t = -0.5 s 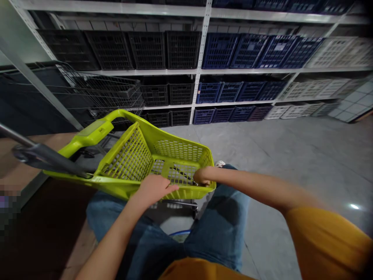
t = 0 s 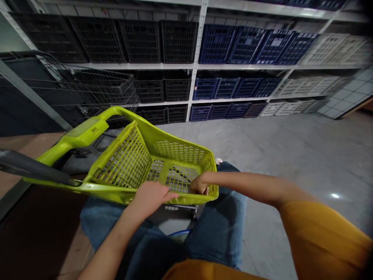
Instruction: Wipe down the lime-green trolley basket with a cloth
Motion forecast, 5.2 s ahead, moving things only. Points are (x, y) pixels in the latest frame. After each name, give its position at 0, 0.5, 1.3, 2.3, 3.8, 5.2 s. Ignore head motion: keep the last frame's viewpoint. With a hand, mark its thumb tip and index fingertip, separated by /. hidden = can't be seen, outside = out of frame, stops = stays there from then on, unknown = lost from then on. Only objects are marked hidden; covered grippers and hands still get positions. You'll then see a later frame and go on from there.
lime-green shopping trolley: (149, 159) (149, 160) (148, 156) (168, 154) (168, 149) (166, 146)
small beige cloth: (203, 191) (207, 187) hidden (191, 142) (188, 143) hidden
left hand: (178, 194)/(162, 196) (179, 188)/(163, 189) (178, 165)/(179, 161) (126, 148)/(127, 139) (180, 174)/(166, 169) (180, 169)/(164, 168)
right hand: (197, 187)/(193, 185) (202, 188)/(199, 191) (168, 165)/(162, 163) (207, 146)/(204, 141) (197, 143)/(188, 138) unknown

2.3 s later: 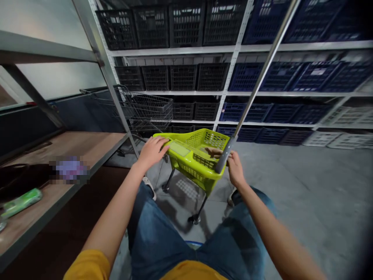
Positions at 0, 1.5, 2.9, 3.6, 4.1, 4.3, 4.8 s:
lime-green shopping trolley: (195, 158) (197, 152) (196, 150) stops
small beige cloth: (214, 153) (213, 151) hidden (238, 150) (232, 146) (248, 151) (232, 147)
left hand: (168, 147)/(169, 142) (204, 172)/(193, 167) (204, 168)/(191, 167) (201, 171)/(190, 167) (200, 171)/(188, 169) (204, 169)/(191, 168) (202, 170)/(192, 167)
right hand: (229, 158)/(227, 154) (220, 151)/(212, 148) unknown

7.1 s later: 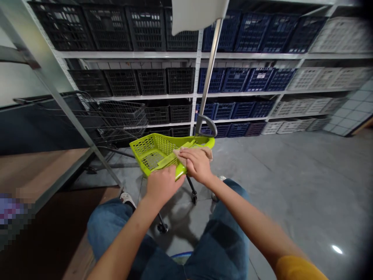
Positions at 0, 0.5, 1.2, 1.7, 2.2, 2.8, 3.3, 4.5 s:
lime-green shopping trolley: (168, 153) (167, 154) (163, 158) (161, 158) (164, 161) (165, 164) (166, 166) (164, 169)
small beige cloth: (195, 153) (188, 166) (209, 158) (215, 156) (216, 157) (217, 151) (218, 137) (227, 168)
left hand: (182, 175)/(173, 171) (159, 187)/(156, 173) (180, 173)/(180, 164) (186, 169)/(185, 160) (181, 166)/(181, 163) (187, 171)/(185, 165) (190, 175)/(188, 169) (188, 176)/(186, 170)
right hand: (189, 158)/(180, 154) (169, 174)/(163, 172) (188, 173)/(183, 168) (192, 164)/(192, 164) (191, 160)/(192, 160) (221, 161)/(217, 157) (224, 132)/(219, 132) (220, 170)/(221, 167)

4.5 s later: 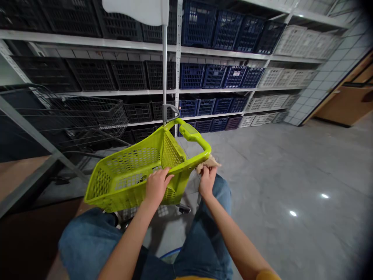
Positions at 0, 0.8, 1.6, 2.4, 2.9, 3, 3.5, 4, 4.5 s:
lime-green shopping trolley: (146, 171) (145, 173) (146, 170) (141, 170) (131, 172) (130, 174) (132, 176) stops
small beige cloth: (209, 163) (176, 172) (171, 170) (173, 168) (153, 177) (151, 181) (172, 166) (187, 145) (182, 159)
left hand: (172, 175)/(169, 170) (170, 175)/(171, 172) (153, 183)/(152, 180) (146, 186)/(145, 184) (141, 184)/(140, 183) (142, 183)/(141, 183) (142, 186)/(141, 184) stops
right hand: (203, 166)/(204, 164) (184, 173)/(180, 171) (172, 175)/(170, 168) (173, 172)/(170, 170) (161, 176)/(157, 174) (159, 179)/(155, 177) (175, 168)/(172, 167) (189, 149)/(188, 145) (186, 162)/(185, 158)

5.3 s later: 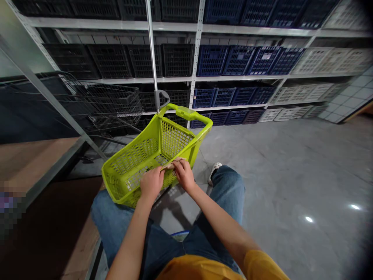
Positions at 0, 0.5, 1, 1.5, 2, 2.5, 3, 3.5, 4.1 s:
small beige cloth: (173, 165) (175, 164) (181, 162) (183, 163) (186, 159) (187, 158) (198, 137) (185, 148) (187, 157)
right hand: (178, 166)/(173, 161) (180, 164)/(175, 160) (184, 165)/(178, 160) (187, 166)/(183, 157) (191, 160)/(186, 153) (194, 162)/(188, 151) (206, 138)/(198, 131) (192, 152)/(184, 147) (183, 165)/(177, 167)

